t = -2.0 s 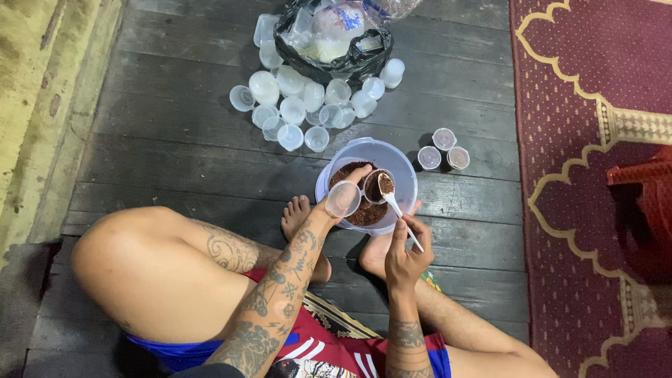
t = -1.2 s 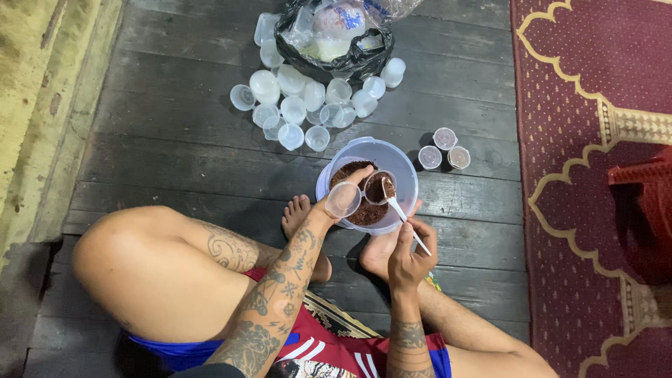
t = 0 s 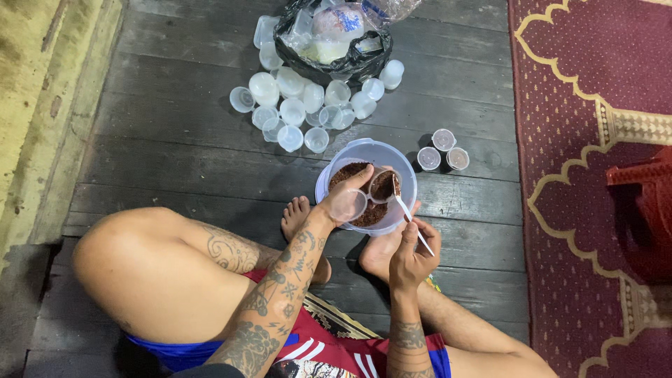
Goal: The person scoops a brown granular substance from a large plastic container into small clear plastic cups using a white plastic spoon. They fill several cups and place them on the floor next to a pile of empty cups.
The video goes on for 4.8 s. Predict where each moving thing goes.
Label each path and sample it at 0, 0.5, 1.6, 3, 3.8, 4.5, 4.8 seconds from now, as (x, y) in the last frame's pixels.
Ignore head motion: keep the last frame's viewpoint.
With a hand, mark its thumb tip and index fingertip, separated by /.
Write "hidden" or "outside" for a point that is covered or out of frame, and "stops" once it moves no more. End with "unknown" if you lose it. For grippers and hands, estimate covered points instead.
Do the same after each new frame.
white plastic spoon: (407, 213) (404, 212) (402, 212) (390, 212) stops
left hand: (382, 165)/(395, 175) (379, 168)/(390, 168) (364, 169)/(382, 168) (374, 167)/(383, 171) (372, 167)/(382, 169) (378, 170)/(386, 173) (378, 169)/(386, 173)
right hand: (413, 227)/(417, 227) (410, 226)/(413, 225) (409, 226)/(412, 224) (397, 229)/(398, 226) (405, 229)/(409, 226) stops

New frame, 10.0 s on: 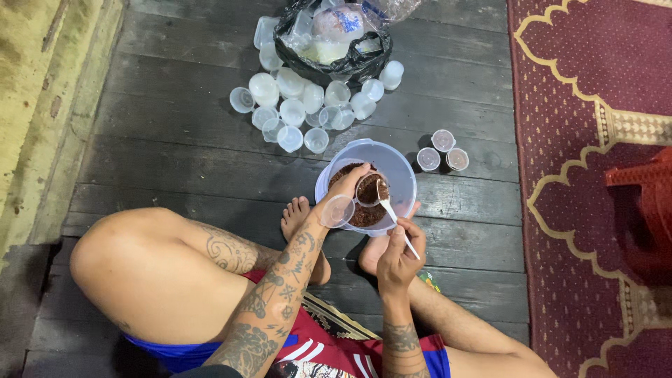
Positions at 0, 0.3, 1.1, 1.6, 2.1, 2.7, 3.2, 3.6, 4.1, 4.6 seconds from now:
left hand: (373, 167)/(385, 178) (374, 170)/(384, 179) (378, 169)/(387, 180) (379, 171)/(386, 180) (378, 171)/(387, 178) (379, 169)/(387, 178) (367, 166)/(377, 176) (369, 163)/(374, 173) (369, 159)/(370, 168) (369, 158)/(369, 166)

